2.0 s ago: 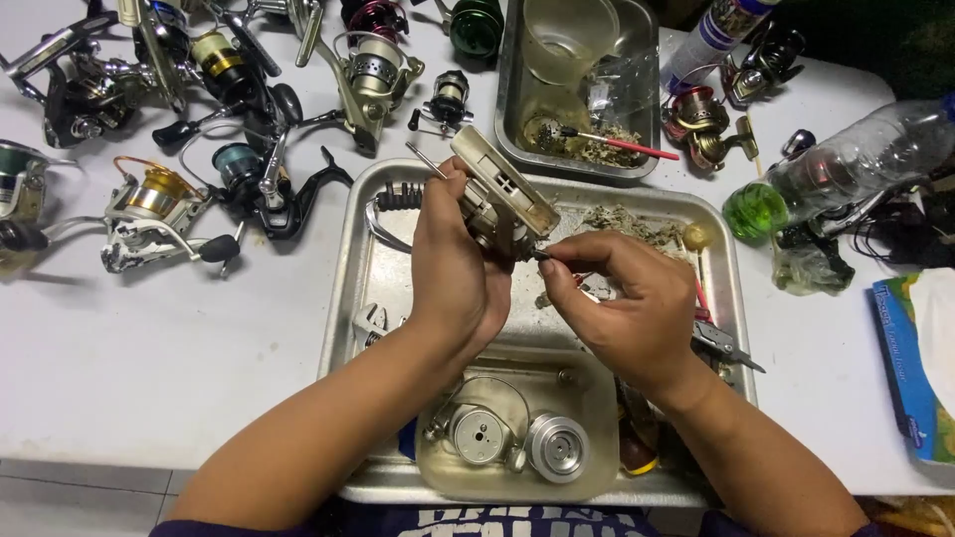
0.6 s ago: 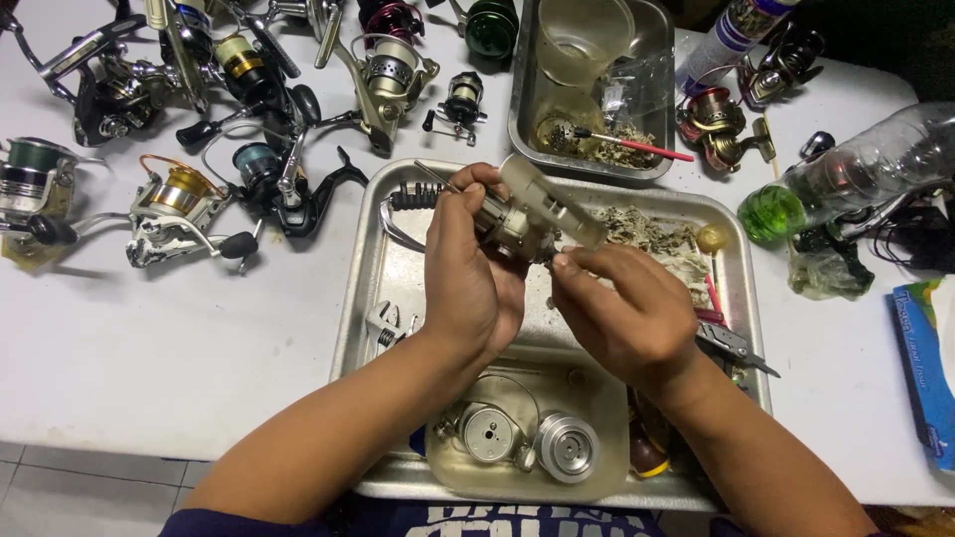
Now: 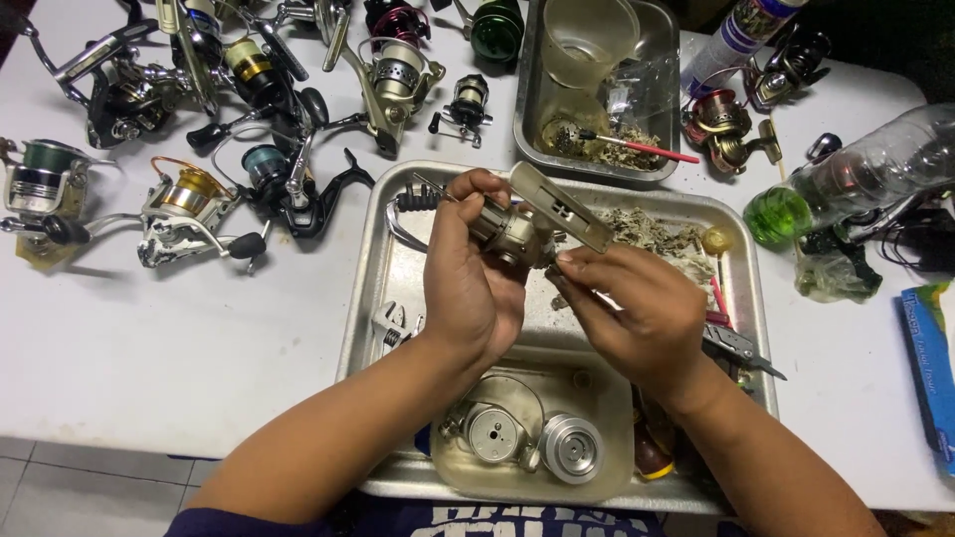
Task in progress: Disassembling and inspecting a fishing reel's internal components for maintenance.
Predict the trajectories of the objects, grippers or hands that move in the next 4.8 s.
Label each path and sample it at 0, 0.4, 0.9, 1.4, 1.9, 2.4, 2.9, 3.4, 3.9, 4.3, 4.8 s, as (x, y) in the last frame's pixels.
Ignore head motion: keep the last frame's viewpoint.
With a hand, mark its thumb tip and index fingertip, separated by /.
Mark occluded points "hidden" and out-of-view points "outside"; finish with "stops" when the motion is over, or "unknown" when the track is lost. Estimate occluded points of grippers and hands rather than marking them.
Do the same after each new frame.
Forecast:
silver fishing reel body: (522, 231) (525, 244) (528, 246) (531, 242) (533, 247) (530, 246) (541, 243) (513, 230) (433, 189) (423, 190) (421, 188)
left hand: (476, 197)/(487, 186) (481, 210)/(488, 193) (486, 208)/(494, 185) (486, 207)/(498, 182) (493, 208)/(506, 178) (494, 208)/(507, 179) (497, 204)/(517, 192) (471, 198)/(484, 197) (411, 169)/(424, 168) (386, 163)/(397, 161) (383, 163)/(399, 165)
right hand: (562, 271)/(565, 269) (556, 270)/(567, 279) (568, 275)/(573, 279) (563, 275)/(580, 282) (578, 278)/(568, 296) (582, 283)/(592, 283) (581, 263)/(568, 290) (541, 269)/(555, 254) (673, 267)/(686, 237) (662, 278)/(655, 248) (581, 232)/(574, 215)

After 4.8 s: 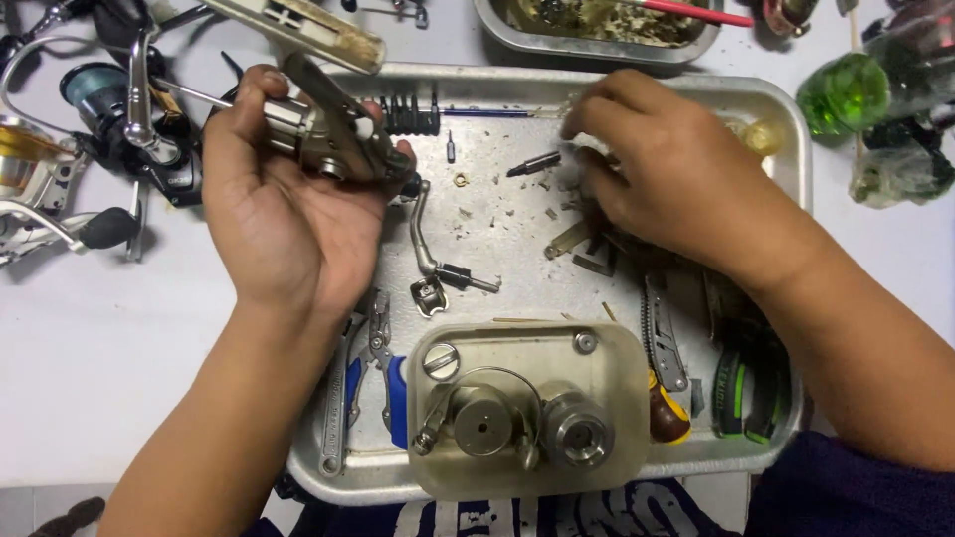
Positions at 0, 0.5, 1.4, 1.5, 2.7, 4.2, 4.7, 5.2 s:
silver fishing reel body: (331, 131) (334, 131) (362, 156) (369, 162) (390, 177) (335, 148) stops
long screwdriver with red and clear handle: (580, 231) (580, 231) (580, 231) (580, 231) (580, 231) (580, 231) (580, 231) (696, 254)
left hand: (257, 96)/(283, 98) (270, 96)/(289, 104) (296, 121)/(332, 108) (305, 127)/(335, 119) (317, 134)/(349, 138) (280, 124)/(328, 107) (269, 118)/(325, 107) (258, 114)/(310, 101)
right hand: (585, 160)/(575, 136) (580, 187)/(588, 173) (567, 192)/(570, 188) (526, 221)/(533, 212) (474, 241)/(486, 221) (778, 275)/(743, 198) (711, 228)/(675, 215) (565, 238)/(559, 220)

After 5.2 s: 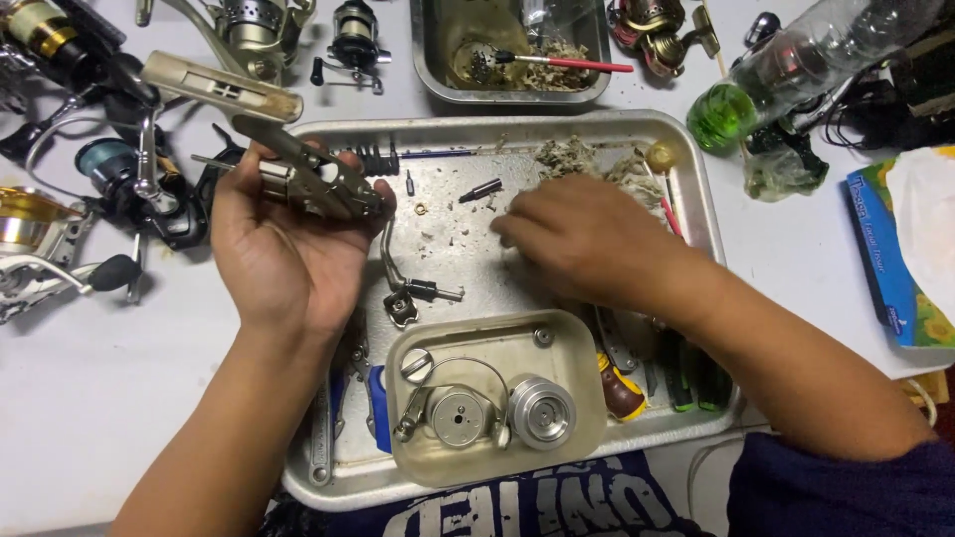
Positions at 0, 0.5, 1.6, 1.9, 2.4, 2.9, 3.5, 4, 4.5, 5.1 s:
long screwdriver with red and clear handle: (641, 244) (733, 260) (562, 234) (559, 234) (562, 233) (558, 237) (547, 245) (550, 236) (549, 233) (555, 241)
left hand: (253, 161)/(293, 149) (247, 160)/(275, 145) (268, 163)/(294, 147) (269, 163)/(307, 143) (268, 163)/(308, 146) (266, 168)/(295, 150) (263, 174)/(278, 162) (267, 169)/(283, 167) stops
right hand: (511, 243)/(502, 228) (774, 280)/(773, 243) (599, 253)/(607, 231) (597, 253)/(601, 230) (596, 249)/(604, 228) (602, 251)/(607, 236) (590, 257)/(596, 248) (572, 263)/(578, 217) (585, 246)/(597, 232) (583, 262)/(606, 235)

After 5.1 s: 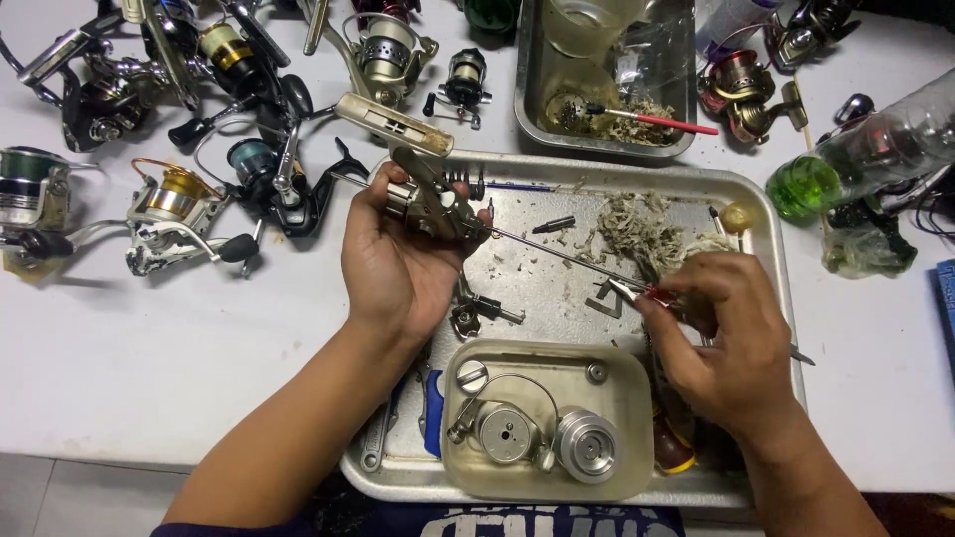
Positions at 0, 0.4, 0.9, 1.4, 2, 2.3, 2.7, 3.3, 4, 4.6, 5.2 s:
silver fishing reel body: (430, 203) (433, 202) (435, 203) (431, 204) (433, 207) (431, 212) (402, 218) (398, 224) (388, 245) (405, 204) (459, 118)
long screwdriver with red and clear handle: (624, 280) (623, 280) (622, 280) (617, 283) (610, 289) (597, 302) (553, 314) (553, 320) (545, 336) (564, 318) (622, 285)
left hand: (389, 180)/(398, 185) (387, 182)/(401, 183) (394, 182)/(409, 178) (390, 182)/(404, 181) (394, 182)/(407, 180) (392, 183)/(412, 176) (365, 176)/(383, 181) (361, 185)/(385, 184) (352, 194)/(366, 167) (366, 134)/(410, 138) (531, 172)/(433, 67)
right hand: (647, 305)/(674, 282) (641, 302)/(661, 287) (654, 292)/(642, 277) (638, 304)/(657, 287) (636, 308)/(623, 286) (618, 325)/(599, 295) (611, 335)/(552, 321) (601, 364)/(559, 326) (586, 368)/(549, 340) (607, 348)/(568, 320) (657, 325)/(625, 288)

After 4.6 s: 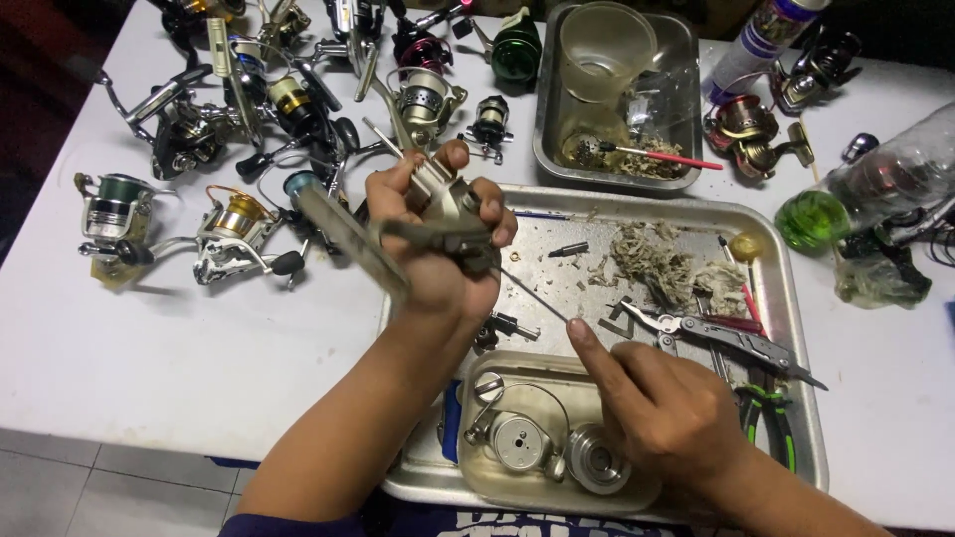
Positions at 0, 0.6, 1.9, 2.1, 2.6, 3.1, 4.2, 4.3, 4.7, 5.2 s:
silver fishing reel body: (436, 221) (484, 150) (500, 170) (495, 138) (501, 207) (566, 281) (552, 289) stops
long screwdriver with red and clear handle: (575, 327) (637, 295) (650, 301) (738, 287) (731, 323) hidden (695, 312) stops
left hand: (407, 162)/(442, 166) (544, 193)/(464, 109) (566, 213)/(467, 124) (553, 190)/(477, 86) (520, 254)/(485, 166) (558, 315)/(561, 242) (553, 296)/(527, 208) (560, 300)/(531, 213) (557, 321)/(533, 219) (550, 309)/(523, 216)
right hand: (616, 358)/(578, 328) (662, 336)/(629, 299) (659, 352)/(638, 304) (738, 341)/(715, 285) (735, 402)/(735, 328) (648, 339)/(654, 237) (600, 344)/(613, 327) (600, 343)/(609, 328) (609, 340)/(621, 324) (614, 345)/(623, 335)

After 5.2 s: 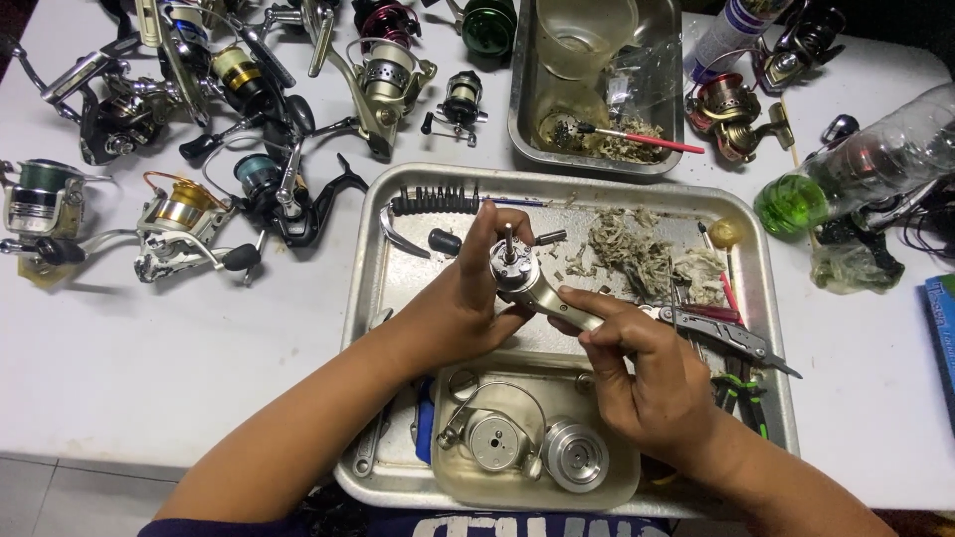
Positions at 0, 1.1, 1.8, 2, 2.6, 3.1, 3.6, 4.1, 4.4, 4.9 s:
silver fishing reel body: (530, 283) (529, 284) (525, 285) (529, 285) (524, 285) (526, 286) (586, 238) (629, 207) (632, 206) (612, 219)
left hand: (524, 304)/(492, 210) (540, 311)/(493, 216) (532, 316)/(494, 227) (531, 323)/(502, 219) (533, 320)/(487, 202) (527, 326)/(502, 197) (456, 218)/(402, 108) (445, 215)/(455, 149) (443, 261)/(477, 221) (467, 314)/(477, 298)
right hand: (589, 344)/(598, 335) (604, 336)/(611, 329) (594, 343)/(595, 336) (601, 334)/(607, 328) (594, 319)/(604, 312) (590, 325)/(596, 318) (693, 267)/(708, 264) (734, 216)/(749, 213) (738, 209)/(745, 198) (718, 218)/(728, 198)

